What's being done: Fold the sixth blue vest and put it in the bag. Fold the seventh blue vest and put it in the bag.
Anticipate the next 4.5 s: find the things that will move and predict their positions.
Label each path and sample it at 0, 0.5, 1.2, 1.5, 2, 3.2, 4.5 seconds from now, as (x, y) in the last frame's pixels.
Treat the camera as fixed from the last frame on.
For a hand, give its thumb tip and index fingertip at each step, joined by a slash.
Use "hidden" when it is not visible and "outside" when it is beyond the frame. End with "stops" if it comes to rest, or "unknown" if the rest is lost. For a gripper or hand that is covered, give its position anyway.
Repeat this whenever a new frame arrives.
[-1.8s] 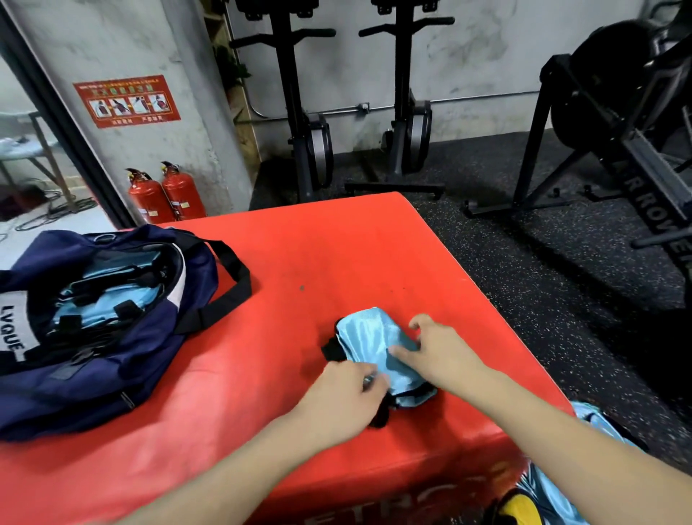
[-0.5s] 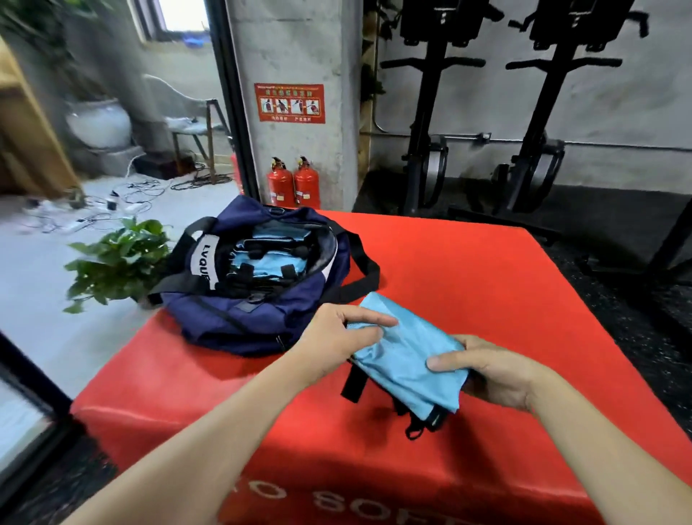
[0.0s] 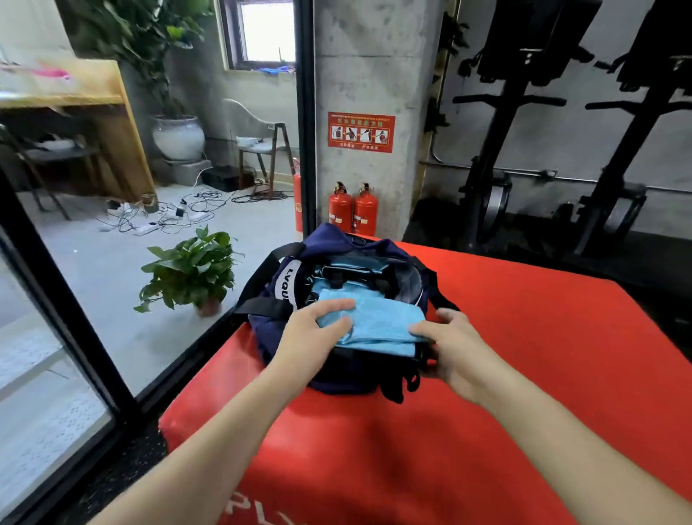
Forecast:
light blue vest with black trim: (374, 327) (365, 260) (356, 264) (356, 263) (362, 246) (362, 264) hidden
left hand: (351, 322)/(358, 305) (346, 270)/(358, 258) (342, 273)/(352, 259) (343, 270)/(354, 260) (354, 252)/(365, 236) (351, 286)/(351, 261) outside
right hand: (405, 327)/(427, 311) (382, 266)/(381, 261) (363, 264)/(369, 261) (365, 266)/(369, 261) (361, 263)/(377, 223) (348, 294)/(371, 261) outside

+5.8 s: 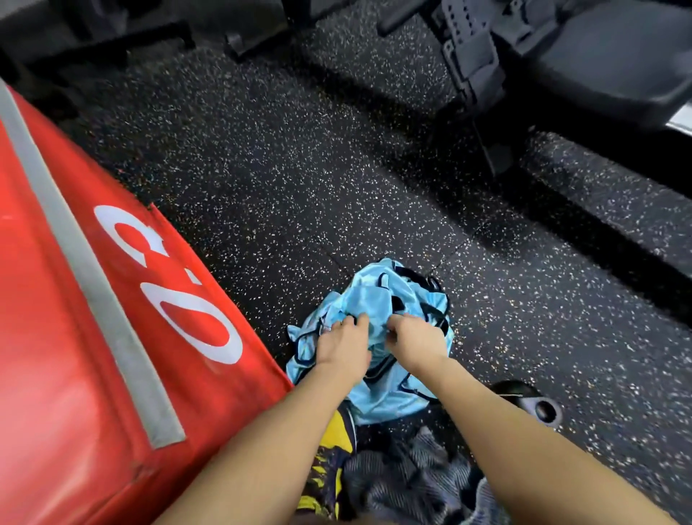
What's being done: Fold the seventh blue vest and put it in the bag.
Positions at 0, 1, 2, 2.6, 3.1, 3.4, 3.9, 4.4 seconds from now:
light blue vest with black trim: (376, 316) hidden outside outside outside outside hidden hidden

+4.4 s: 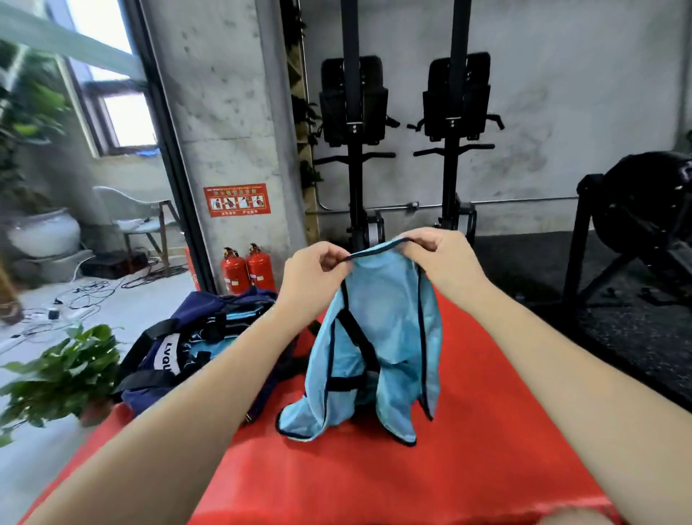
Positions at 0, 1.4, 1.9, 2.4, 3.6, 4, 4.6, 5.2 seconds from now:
light blue vest with black trim: (376, 336) (358, 249) (373, 381) (382, 413) (371, 401) (377, 398) (373, 394) (374, 400)
left hand: (351, 263)/(351, 258) (246, 91)/(261, 90) (305, 297)/(306, 299) (334, 380)/(339, 370) (318, 394)/(331, 384) (315, 384)/(325, 380) (336, 413)/(325, 421) (354, 372)/(360, 367)
right hand: (399, 247)/(392, 242) (441, 116)/(445, 115) (430, 304)/(427, 308) (430, 377)/(428, 378) (443, 401)/(430, 389) (461, 382)/(445, 372) (430, 364)/(433, 375) (395, 373)/(392, 370)

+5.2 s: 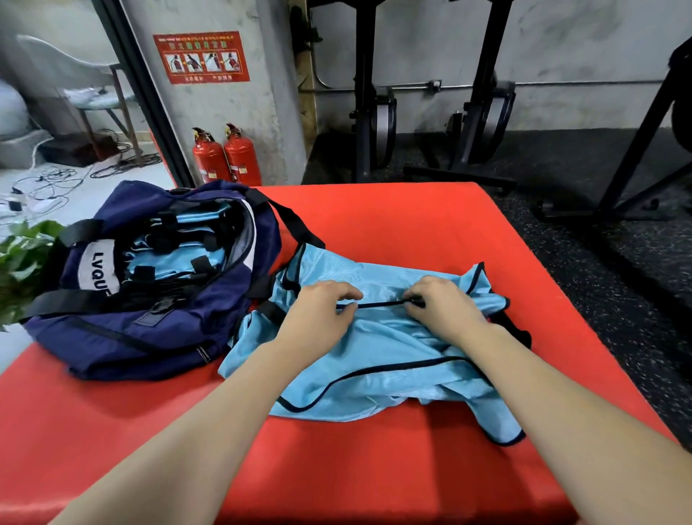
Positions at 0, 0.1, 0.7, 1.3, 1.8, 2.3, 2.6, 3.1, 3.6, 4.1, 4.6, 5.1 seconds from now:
light blue vest with black trim: (378, 338) (377, 338) (383, 340) (380, 346) (380, 362) (385, 366) (400, 338) (557, 122) hidden hidden hidden (463, 53)
left hand: (352, 303)/(361, 295) (353, 302)/(361, 294) (366, 301)/(370, 285) (315, 294)/(345, 281) (333, 407)/(326, 380) (300, 377)/(306, 364) (269, 214)/(277, 204) unknown
right hand: (407, 302)/(403, 297) (409, 299)/(404, 297) (414, 288)/(413, 285) (451, 311)/(431, 319) (461, 387)/(461, 363) (478, 351)/(476, 347) (538, 266)/(542, 256) unknown

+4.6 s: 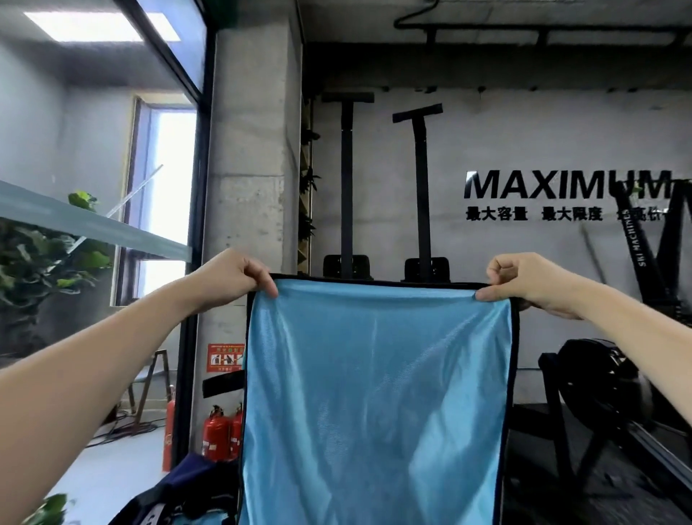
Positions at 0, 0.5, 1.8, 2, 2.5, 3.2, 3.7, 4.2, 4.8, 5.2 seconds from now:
light blue vest with black trim: (376, 406) (370, 419) outside outside outside outside outside outside outside outside
left hand: (251, 288)/(275, 295) (283, 334)/(298, 337) outside outside outside outside outside outside outside outside
right hand: (477, 302)/(497, 289) (450, 341)/(436, 347) outside outside outside outside outside outside outside outside

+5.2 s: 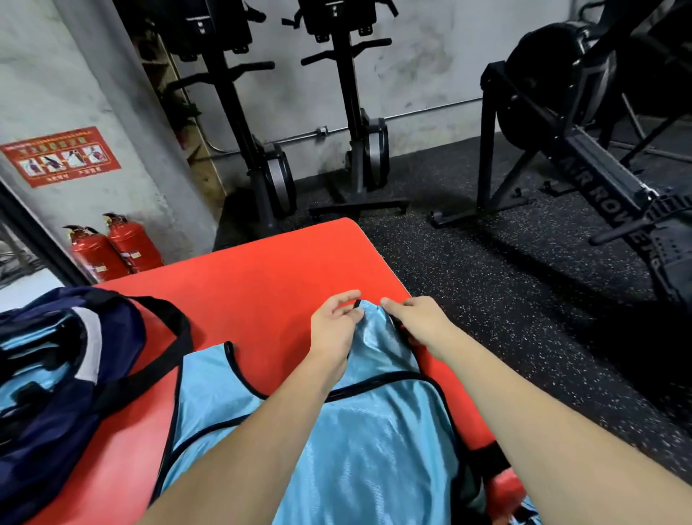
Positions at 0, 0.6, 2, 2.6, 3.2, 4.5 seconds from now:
light blue vest with black trim: (357, 438) (348, 439) (294, 473) (304, 436) (290, 434) (309, 408)
left hand: (360, 317)/(362, 297) (359, 318)/(356, 304) (150, 410)/(151, 401) (171, 378)/(181, 363) (253, 414)/(253, 383) (233, 406)/(199, 389)
right hand: (381, 300)/(398, 320) (401, 311)/(393, 300) (395, 344)/(392, 335) (386, 318)/(387, 318) (307, 396)/(311, 372) (352, 368)/(371, 333)

